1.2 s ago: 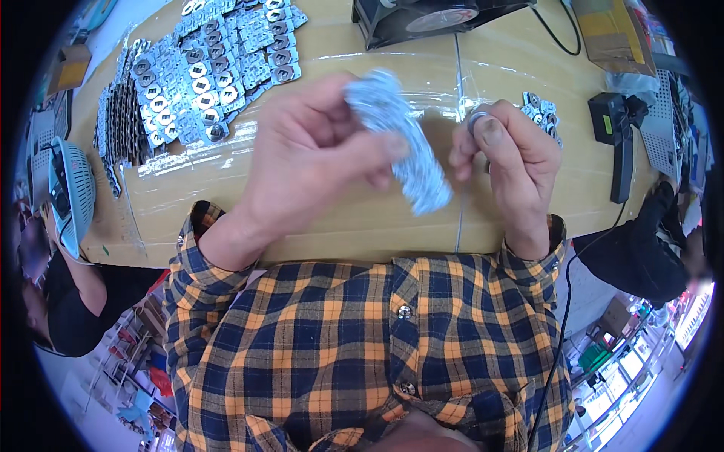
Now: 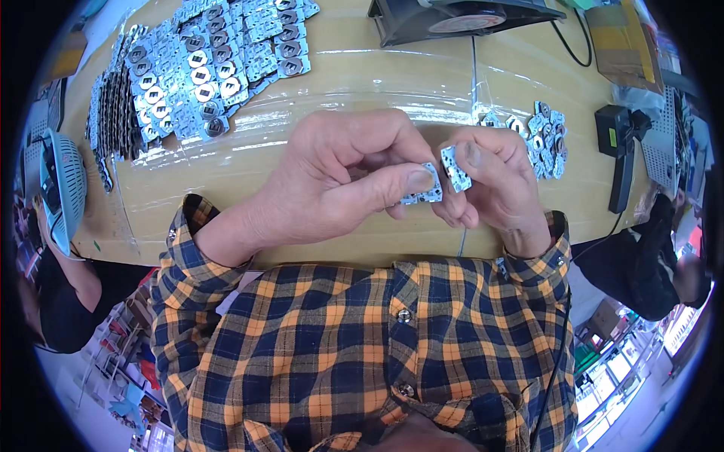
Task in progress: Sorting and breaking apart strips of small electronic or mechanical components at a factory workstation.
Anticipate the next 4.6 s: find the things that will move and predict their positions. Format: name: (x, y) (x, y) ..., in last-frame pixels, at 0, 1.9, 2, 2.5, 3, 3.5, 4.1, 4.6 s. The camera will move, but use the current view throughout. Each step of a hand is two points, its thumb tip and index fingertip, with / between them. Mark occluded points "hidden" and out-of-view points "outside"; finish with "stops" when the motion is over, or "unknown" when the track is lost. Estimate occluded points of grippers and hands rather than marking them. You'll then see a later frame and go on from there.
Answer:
blue circuit board strip: (409, 186) (403, 157) (412, 168) (392, 150) (400, 148) (429, 159) (393, 148) (418, 162)
small blue circuit board: hidden hidden hidden (457, 140) (451, 145) (447, 144) (421, 178) (421, 178)
left hand: (415, 179)/(424, 172) (412, 162)/(421, 139) (423, 168)/(431, 139) (418, 156)/(423, 126) (407, 148)/(414, 122) (412, 169)/(425, 147) (406, 151)/(421, 145) (430, 165)/(426, 167)
right hand: (458, 149)/(449, 176) (438, 152)/(440, 158) (460, 148)/(452, 170) (474, 120)/(458, 156) (465, 129)/(460, 162) (470, 116)/(456, 143) (446, 146)/(447, 153) (459, 155)/(463, 183)

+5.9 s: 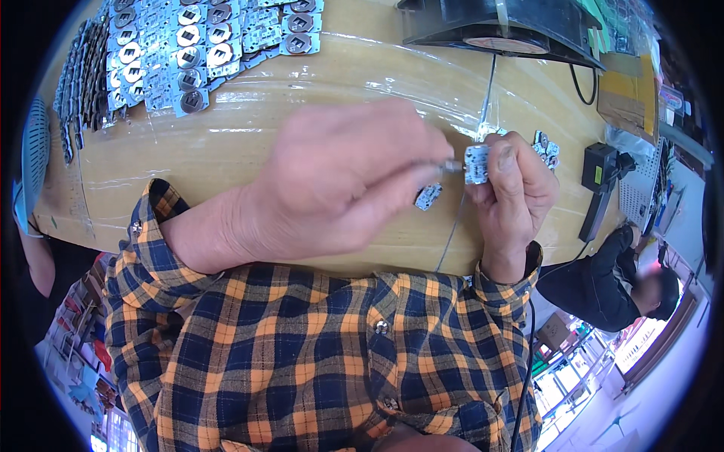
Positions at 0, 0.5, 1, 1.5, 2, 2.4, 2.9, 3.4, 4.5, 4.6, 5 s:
blue circuit board strip: (446, 167) (449, 170) (420, 153) (425, 156) (428, 154) (441, 162) (443, 175) (438, 162) (441, 160) (439, 160) (436, 150)
small blue circuit board: hidden hidden hidden hidden (473, 156) (464, 166) (462, 168) hidden hidden hidden hidden
left hand: (409, 170)/(440, 151) (418, 174)/(444, 158) (407, 156)/(430, 147) (421, 158)/(421, 153) (425, 171)/(445, 135) (416, 163)/(447, 144) (414, 177)/(447, 163) (422, 172)/(442, 156) (424, 170)/(446, 146) (411, 165)/(442, 143) (410, 156)/(438, 133)
right hand: (504, 145)/(482, 172) (487, 143)/(467, 166) (478, 149)/(468, 163) (451, 163)/(454, 177) (500, 146)/(477, 177) (478, 156)/(463, 183) (481, 147)/(464, 176) (457, 168)/(458, 176) (488, 155)/(467, 187) (477, 155)/(459, 183) (477, 156)/(462, 187)

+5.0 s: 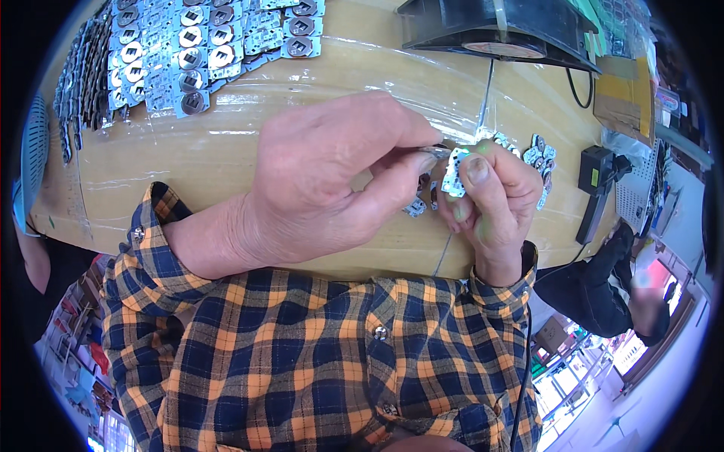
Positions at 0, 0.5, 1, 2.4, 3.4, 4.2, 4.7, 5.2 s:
blue circuit board strip: (434, 151) (438, 157) (438, 172) (451, 178) hidden hidden hidden hidden
silver coin cell battery: hidden hidden hidden hidden (501, 186) (484, 184) (456, 189) (462, 202)
short blue circuit board strip: hidden hidden hidden hidden (417, 129) (425, 174) (431, 163) (411, 190)
circuit board strip with round holders: hidden hidden hidden hidden (361, 35) (368, 72) stops
left hand: (409, 158)/(436, 135) (417, 165)/(435, 150) (416, 183)/(435, 169) (425, 202)/(421, 184) (368, 137)/(380, 115) (387, 164)/(427, 136) (435, 198)/(445, 173) (405, 208)/(420, 188)
right hand: (475, 158)/(460, 189) (473, 160)/(467, 175) (489, 159)/(471, 175) (487, 153)/(463, 180) (495, 181)/(508, 182) (482, 188)/(468, 192) (456, 192)/(435, 200) (463, 201)/(450, 216)

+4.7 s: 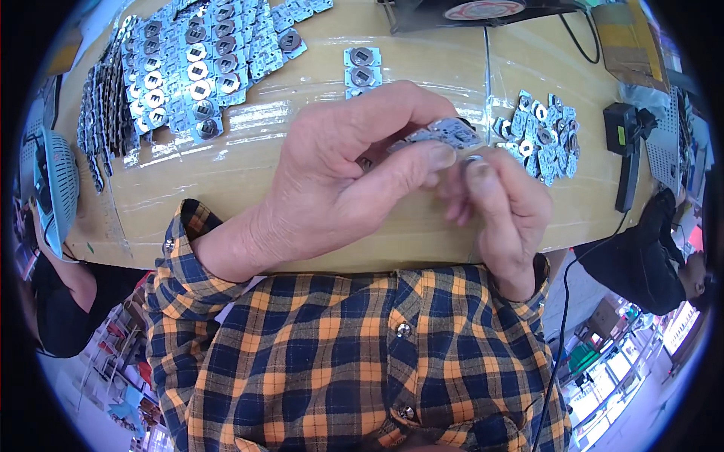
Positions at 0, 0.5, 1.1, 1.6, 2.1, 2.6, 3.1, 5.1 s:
short blue circuit board strip: (437, 137) (426, 169) (442, 174) (448, 155) (446, 157) (420, 133) (436, 165) hidden
left hand: (446, 171)/(453, 144) (423, 188)/(434, 165) (435, 182)/(436, 170) (429, 167)/(449, 140) (424, 165)/(446, 141) (417, 143)/(428, 115) (413, 173)/(440, 154) (430, 174)/(459, 155)
right hand: (473, 165)/(455, 178) (480, 172)/(472, 191) (476, 177)/(461, 205) (487, 150)/(472, 183) (484, 149)/(467, 182) (474, 157)/(461, 193) (480, 154)/(465, 186) (487, 155)/(466, 195)

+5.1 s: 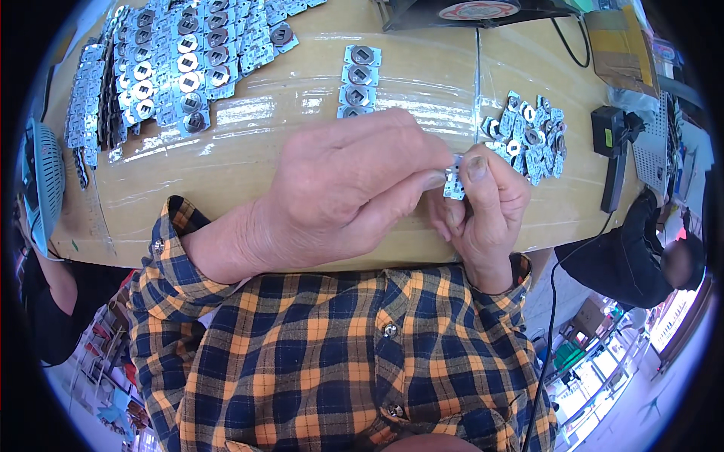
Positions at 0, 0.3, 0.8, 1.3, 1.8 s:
silver coin cell battery: hidden (492, 151) (472, 174) hidden hidden
short blue circuit board strip: hidden (436, 154) (447, 179) (451, 197) (450, 177)
left hand: (419, 172)/(448, 153) (422, 162)/(435, 145) (430, 181)/(442, 167) (434, 195)/(445, 186) (433, 199)/(436, 171)
right hand: (476, 154)/(453, 194) (497, 155)/(485, 172) (479, 172)/(454, 192) (478, 169)/(450, 211) (483, 152)/(457, 197)

